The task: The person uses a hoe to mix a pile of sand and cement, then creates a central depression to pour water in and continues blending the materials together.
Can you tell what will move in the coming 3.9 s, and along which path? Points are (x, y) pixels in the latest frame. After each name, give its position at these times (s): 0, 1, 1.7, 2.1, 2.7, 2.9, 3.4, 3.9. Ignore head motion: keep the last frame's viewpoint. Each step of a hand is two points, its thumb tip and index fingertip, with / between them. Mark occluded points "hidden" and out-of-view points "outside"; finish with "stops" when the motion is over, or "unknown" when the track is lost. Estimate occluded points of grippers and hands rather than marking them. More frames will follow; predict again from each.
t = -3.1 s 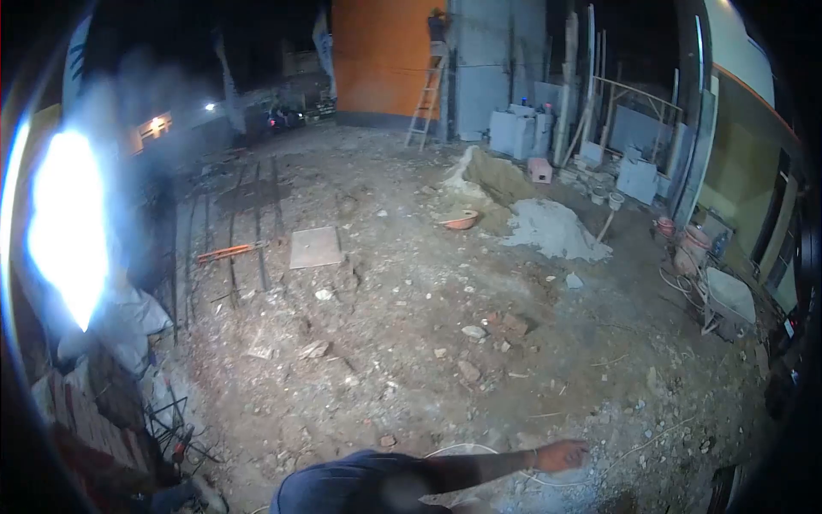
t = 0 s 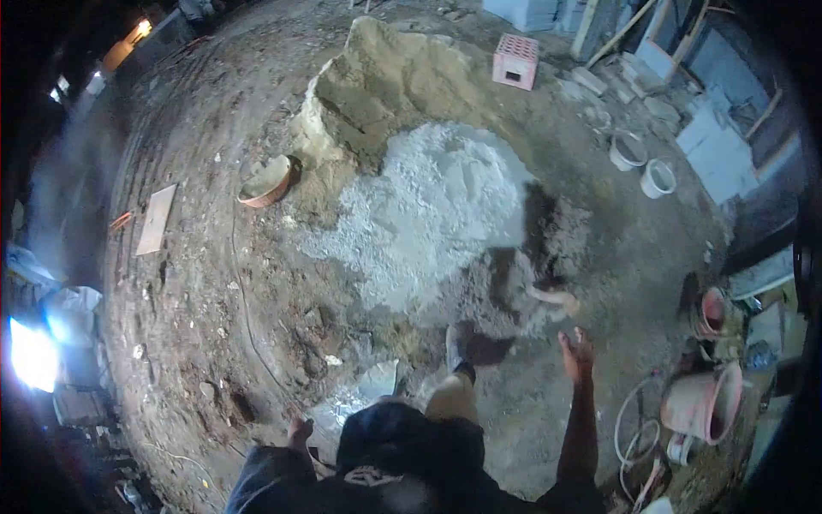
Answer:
wooden-handled hoe: (545, 296) (510, 330) (477, 285) (503, 272) (486, 284) (500, 235) (474, 266) (474, 247)
left hand: (317, 419)/(308, 421) (484, 388)/(475, 389) (440, 362)/(437, 364) (464, 353)/(457, 353) (472, 362)/(463, 364) (471, 315)/(463, 317) (470, 341)/(460, 346) (464, 297)/(454, 299)
right hand: (559, 338)/(576, 330) (501, 324)/(503, 331) (458, 287)/(459, 290) (474, 279)/(476, 285) (470, 288)/(473, 295) (474, 244)/(478, 250) (464, 264)/(466, 271) (466, 242)/(466, 247)

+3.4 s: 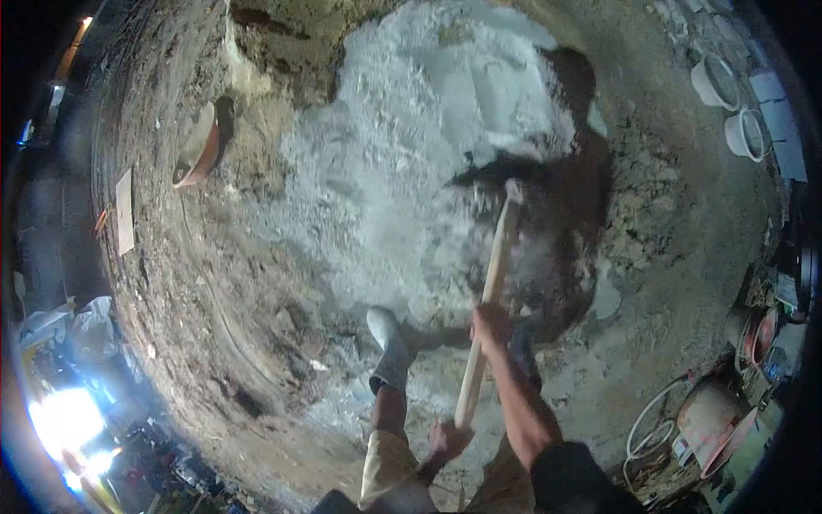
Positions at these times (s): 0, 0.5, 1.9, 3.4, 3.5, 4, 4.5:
wooden-handled hoe: (496, 276) (506, 226) (570, 232) (622, 298) (603, 287) (583, 320) (487, 334)
left hand: (471, 429)/(458, 426) (469, 367)/(453, 362) (466, 332)/(449, 325) (544, 357)/(533, 346) (494, 363)/(483, 348) (398, 411)/(399, 394) (397, 407)/(398, 396)
right hand: (475, 299)/(478, 308) (482, 237)/(482, 246) (517, 243)/(524, 243) (599, 303)/(589, 302) (563, 299)/(557, 298) (519, 318)/(522, 321) (498, 337)/(490, 339)

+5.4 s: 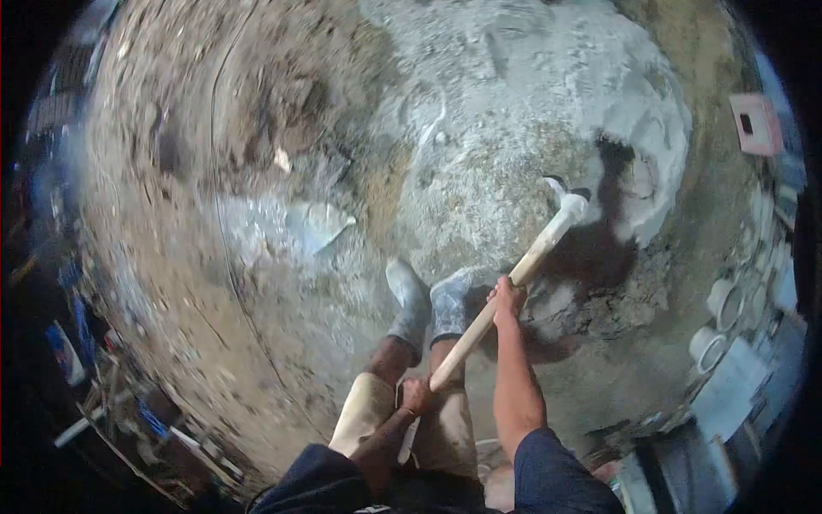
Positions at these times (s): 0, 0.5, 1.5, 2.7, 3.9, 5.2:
wooden-handled hoe: (524, 267) (564, 200) (531, 265) (483, 275) (439, 81) (495, 202)
left hand: (434, 392)/(428, 385) (505, 362)/(494, 347) (581, 401)/(569, 396) (575, 394)/(559, 387) (530, 210)/(520, 204) (580, 342)/(570, 335)
right hand: (502, 277)/(502, 285) (543, 202)/(545, 212) (518, 289)/(522, 290) (485, 297)/(486, 289) (437, 87)/(446, 63) (497, 221)/(506, 185)

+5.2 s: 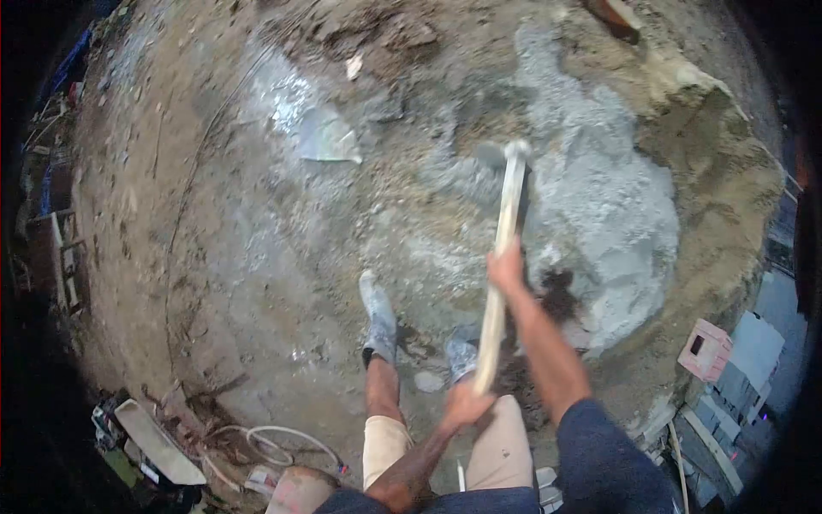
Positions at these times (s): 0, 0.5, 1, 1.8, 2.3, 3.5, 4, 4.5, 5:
wooden-handled hoe: (505, 238) (576, 214) (600, 221) (645, 225) (557, 273) (509, 275) (568, 285) (648, 295) (569, 328)
left hand: (492, 396)/(483, 386) (529, 334)/(521, 323) (508, 365)/(503, 348) (569, 348)/(559, 335) (467, 403)/(455, 378) (421, 423)/(407, 407) (500, 364)/(489, 348) (555, 353)/(552, 335) (461, 428)/(450, 409)
right hand: (490, 254)/(518, 233) (569, 210)/(589, 205) (580, 227)/(609, 224) (624, 228)/(642, 231) (541, 269)/(551, 273) (503, 292)/(518, 294) (564, 278)/(569, 286) (637, 288)/(640, 299) (560, 322)/(565, 327)

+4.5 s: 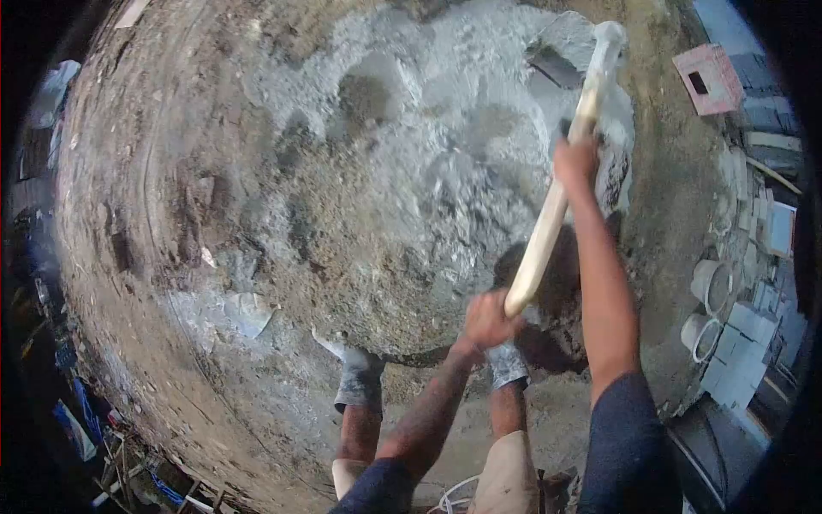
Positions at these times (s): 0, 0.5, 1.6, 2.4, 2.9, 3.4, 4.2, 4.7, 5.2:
wooden-handled hoe: (574, 148) (514, 291) (418, 145) (375, 273) (473, 189) (510, 305) (546, 217) (651, 177) (556, 264)
left hand: (522, 331)/(506, 312) (475, 469)/(458, 456) (443, 293)/(431, 285) (441, 429)/(427, 420) (469, 367)/(449, 353) (474, 497)/(460, 482) (507, 374)/(491, 359) (583, 315)/(569, 298) (478, 454)/(467, 436)
right hand: (555, 155)/(577, 154) (491, 305)/(513, 291) (412, 121)/(436, 104) (366, 275)/(384, 255) (459, 172)/(475, 177) (485, 359)/(510, 348) (529, 219)/(543, 216) (636, 168)/(646, 175) (539, 285)/(554, 283)

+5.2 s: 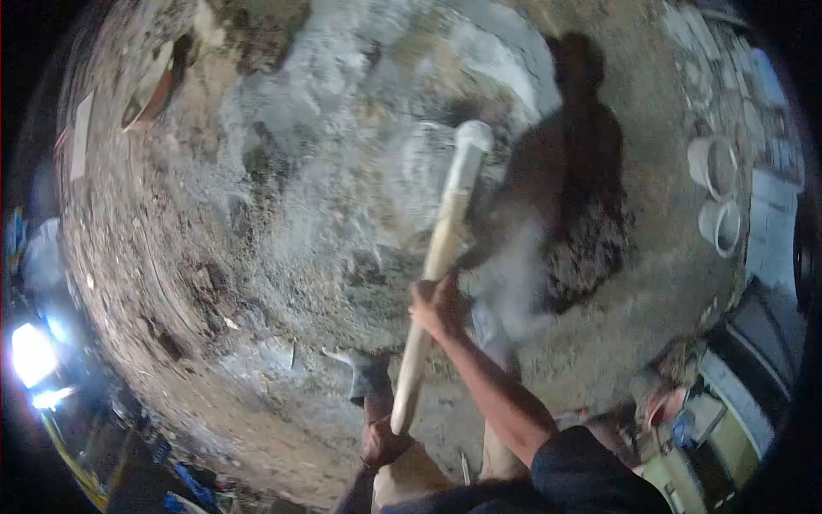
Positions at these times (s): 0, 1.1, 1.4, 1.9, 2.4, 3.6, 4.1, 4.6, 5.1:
wooden-handled hoe: (439, 251) (566, 258) (551, 261) (573, 247) (495, 257) (456, 295) (514, 379) (417, 371) (479, 324)
left hand: (411, 432)/(400, 418) (527, 369)/(512, 355) (509, 369)/(497, 345) (522, 362)/(507, 346) (429, 410)/(417, 392) (343, 441)/(336, 430) (427, 444)/(426, 428) (372, 445)/(374, 436) (420, 453)/(418, 439)
right hand: (418, 281)/(444, 269) (434, 391)/(429, 372) (556, 355)/(562, 345) (510, 318)/(503, 312) (471, 246)/(479, 250) (428, 302)/(434, 303) (532, 348)/(529, 347) (438, 320)/(439, 328) (470, 314)/(489, 308)

